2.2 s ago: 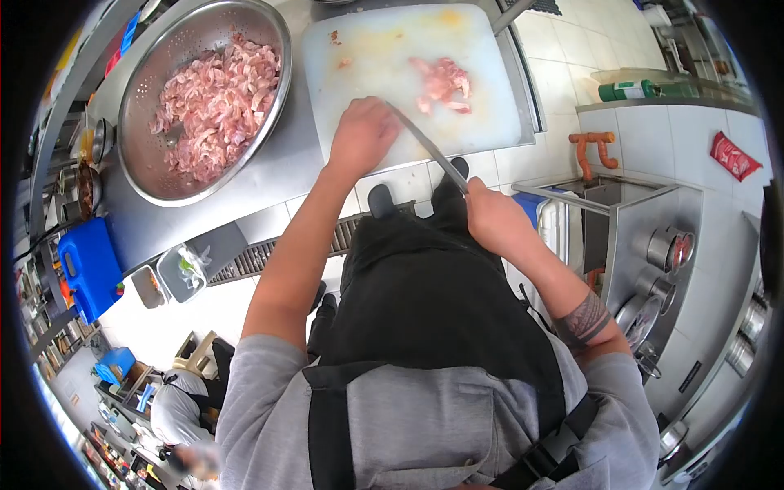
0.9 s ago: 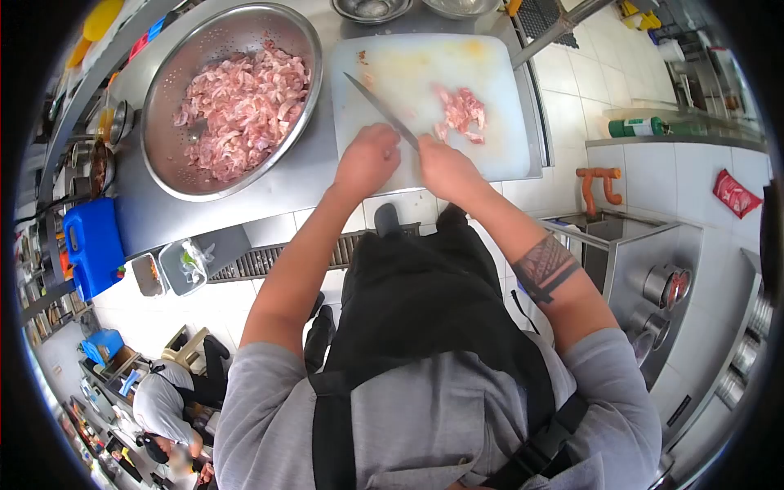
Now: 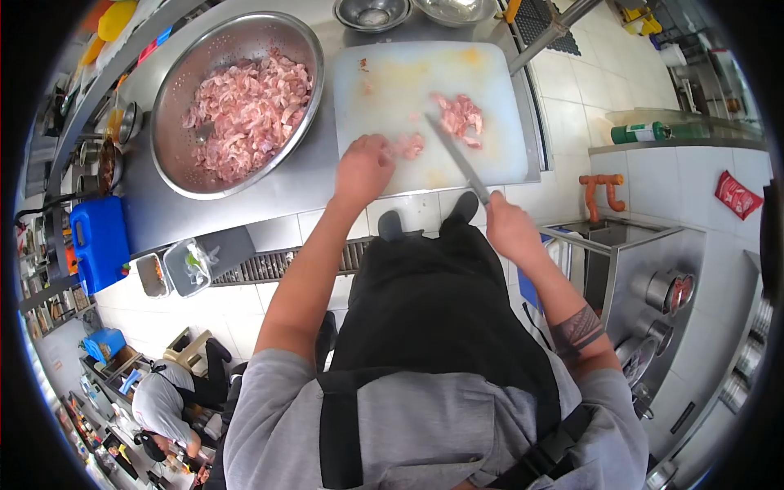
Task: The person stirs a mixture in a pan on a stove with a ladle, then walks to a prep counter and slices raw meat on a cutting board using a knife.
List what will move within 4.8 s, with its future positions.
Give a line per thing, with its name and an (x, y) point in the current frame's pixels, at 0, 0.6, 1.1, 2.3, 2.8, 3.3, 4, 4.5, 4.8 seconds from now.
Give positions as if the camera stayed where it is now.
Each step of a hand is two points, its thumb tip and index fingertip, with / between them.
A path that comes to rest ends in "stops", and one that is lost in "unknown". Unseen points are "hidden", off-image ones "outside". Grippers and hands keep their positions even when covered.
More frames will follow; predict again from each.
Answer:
long knife with yellow handle: (467, 169) (477, 163) (453, 192) (427, 182) (430, 163) (404, 159) (433, 192) (463, 113) (469, 144)
small piece of raw chicken: (392, 148) (384, 143) (401, 153) (399, 156) (391, 157) (392, 163) (392, 166) (413, 138) hidden
small pile of chicken strips: (459, 118) (459, 118) (459, 118) (459, 118) (459, 118) (459, 118) (459, 118) (453, 119) (436, 135)
left hand: (383, 158)/(384, 147) (391, 155)/(386, 135) (401, 157)/(397, 146) (397, 161)/(398, 149) (398, 160)/(389, 155) (396, 168)/(394, 156) (393, 171)/(392, 156) (401, 155)/(400, 146) (385, 92)/(381, 79)
right hand: (489, 209)/(496, 207) (492, 203)/(500, 203) (476, 231)/(486, 232) (455, 218)/(456, 211) (465, 199)/(469, 196) (433, 196)/(435, 191) (462, 227)/(466, 224) (490, 148)/(492, 143) (501, 169)/(503, 165)

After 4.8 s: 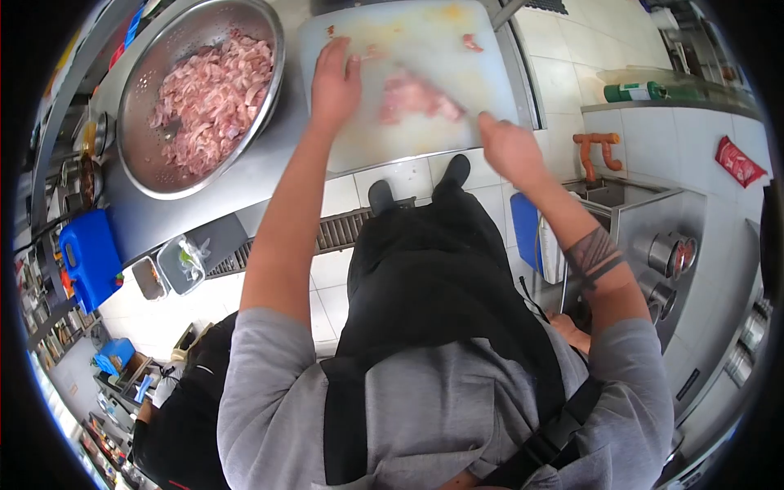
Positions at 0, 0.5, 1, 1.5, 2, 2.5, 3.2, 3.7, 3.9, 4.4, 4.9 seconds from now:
long knife with yellow handle: (453, 104) (459, 102) (473, 88) (426, 149) (257, 108) (439, 100) (471, 121) (447, 132) (450, 136) (446, 138) (465, 148)
small pile of chicken strips: (416, 98) (404, 114) (406, 114) (417, 114) (223, 92) hidden hidden hidden hidden hidden hidden
left hand: (354, 57)/(348, 44) (356, 44)/(362, 38) (325, 71)/(323, 61) (438, 118)/(422, 84) (187, 57)/(171, 47) (213, 100)/(209, 81) (173, 93)/(173, 74) (233, 119)/(244, 92) (217, 111)/(229, 88) (213, 140)/(226, 106) (153, 109)/(152, 89)
right hand: (490, 129)/(492, 125) (504, 118)/(504, 112) (508, 104)/(508, 100) (426, 166)/(426, 175) (277, 148)/(287, 155) (446, 142)/(450, 151) (478, 158)/(476, 168) (458, 167)/(461, 176) (462, 174)/(465, 182) (460, 172)/(464, 180) (473, 183)/(476, 191)

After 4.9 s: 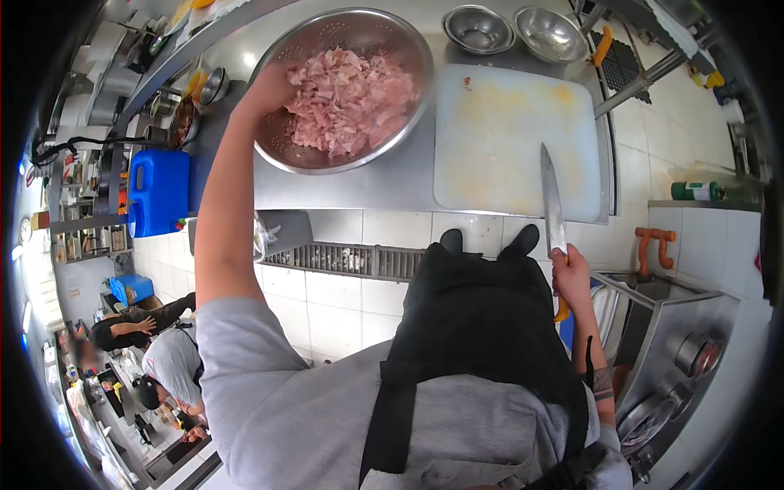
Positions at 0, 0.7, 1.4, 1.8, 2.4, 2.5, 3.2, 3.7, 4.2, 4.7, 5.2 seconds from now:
long knife with yellow handle: (555, 218) (550, 217) (536, 213) (539, 215) (543, 215) (541, 214) (546, 216) (538, 210) (551, 212) (587, 220) (597, 223)
large raw chicken thigh fillet: hidden hidden hidden hidden hidden hidden hidden hidden (341, 74) (555, 156) (535, 167)
left hand: (297, 86)/(299, 67) (352, 126)/(362, 112) (305, 78)/(302, 69) (344, 96)/(345, 80) (300, 81)/(293, 70) (296, 76)/(295, 62) (345, 110)/(342, 99) (362, 127)/(356, 117) (346, 91)/(351, 57) (540, 151)/(556, 117) (537, 160)/(540, 145)
right hand: (555, 249)/(554, 257) (550, 249)/(548, 257) (540, 243)/(542, 253) (544, 247)/(548, 254) (548, 248)/(550, 255) (547, 247)/(549, 254) (551, 250)/(555, 257) (545, 243)/(547, 250) (554, 245)/(553, 252) (582, 250)/(578, 258) (591, 253)/(585, 260)

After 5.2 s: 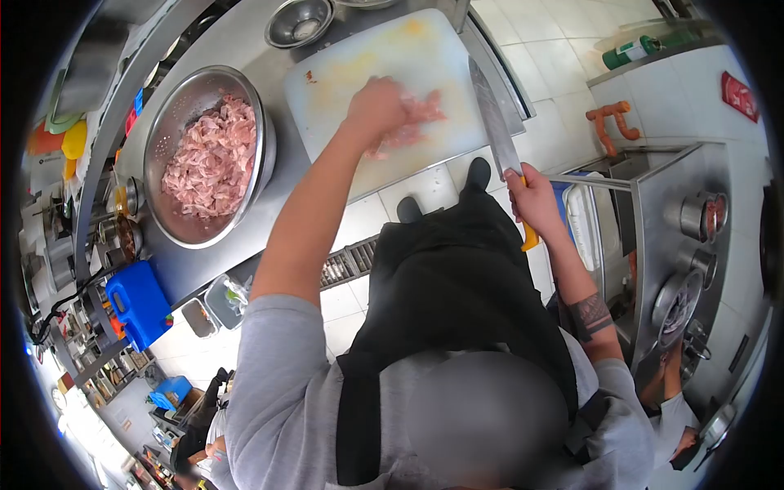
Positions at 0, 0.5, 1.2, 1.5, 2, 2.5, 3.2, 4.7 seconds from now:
long knife with yellow handle: (501, 138) (513, 129) (447, 133) (427, 120) (407, 115) (401, 122) (480, 186) (482, 127)
large raw chicken thigh fillet: (404, 118) (422, 100) (420, 110) (416, 110) (412, 113) (408, 119) (393, 136) (359, 141)
left hand: (401, 111)/(400, 93) (398, 92)/(393, 86) (403, 125)/(397, 109) (395, 127)/(391, 113) (390, 130)/(387, 120) (381, 140)/(384, 130) (363, 166)/(360, 155) (345, 129)/(353, 118)
right hand: (508, 174)/(507, 183) (515, 161)/(513, 172) (476, 158)/(464, 134) (455, 141)/(440, 116) (434, 140)/(421, 112) (423, 152)/(415, 121) (515, 229)/(500, 201) (503, 171)/(502, 140)

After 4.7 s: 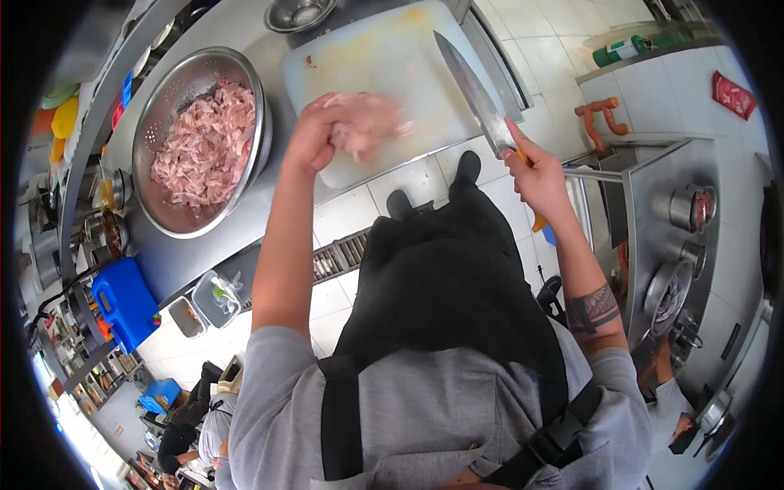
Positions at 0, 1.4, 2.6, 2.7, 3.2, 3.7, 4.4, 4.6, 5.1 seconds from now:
long knife with yellow handle: (488, 113) (461, 87) (442, 94) (450, 113) (459, 134) (422, 78) (410, 88) (443, 110) (404, 95)
large raw chicken thigh fillet: (364, 122) (391, 122) (392, 123) (389, 121) (389, 120) (388, 117) (386, 119) (385, 118) (379, 120)
left hand: (351, 110)/(358, 100) (355, 140)/(342, 137) (410, 115)/(405, 104) (420, 116)/(416, 105) (419, 110)/(417, 99) (407, 109)/(403, 97) (411, 114)/(409, 102) stops
right hand: (508, 155)/(506, 125) (484, 117)/(485, 103) (469, 129)/(473, 123) (485, 151)/(489, 145) (494, 175)/(497, 171) (454, 112)/(452, 101) (442, 112)/(445, 105) (484, 138)/(486, 133) (442, 128)/(440, 119)

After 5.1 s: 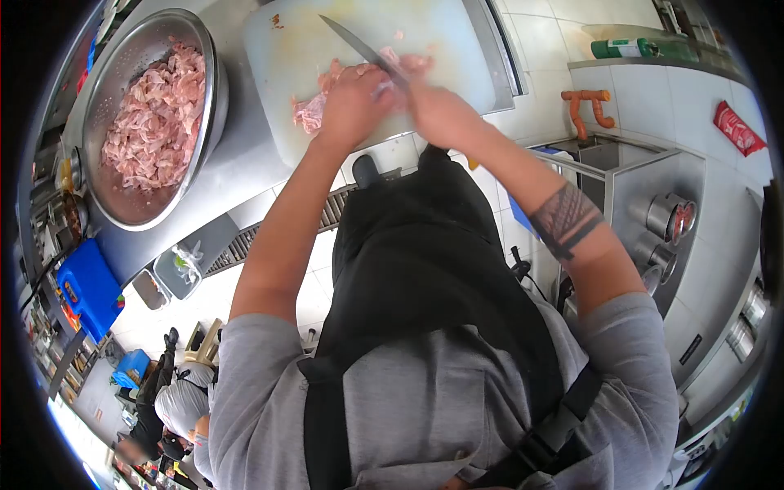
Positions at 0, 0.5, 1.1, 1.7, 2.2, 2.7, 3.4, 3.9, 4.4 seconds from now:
long knife with yellow handle: (383, 66) (421, 107) (384, 49) (417, 106) (420, 80) (388, 91) (411, 88) (383, 69) (434, 76)
left hand: (388, 94)/(385, 80) (389, 106)/(384, 87) (395, 103)/(384, 83) (382, 103)/(375, 87) (378, 107)/(373, 89) (384, 104)/(379, 87) (360, 93)/(360, 77) (366, 87)/(366, 74) (346, 98)/(338, 83)
right hand: (422, 108)/(421, 97) (468, 148)/(469, 141) (423, 83)/(422, 72) (456, 152)/(464, 148) (458, 126)/(467, 124) (427, 138)/(427, 130) (450, 127)/(455, 123) (421, 111)/(421, 101) (465, 120)/(473, 119)

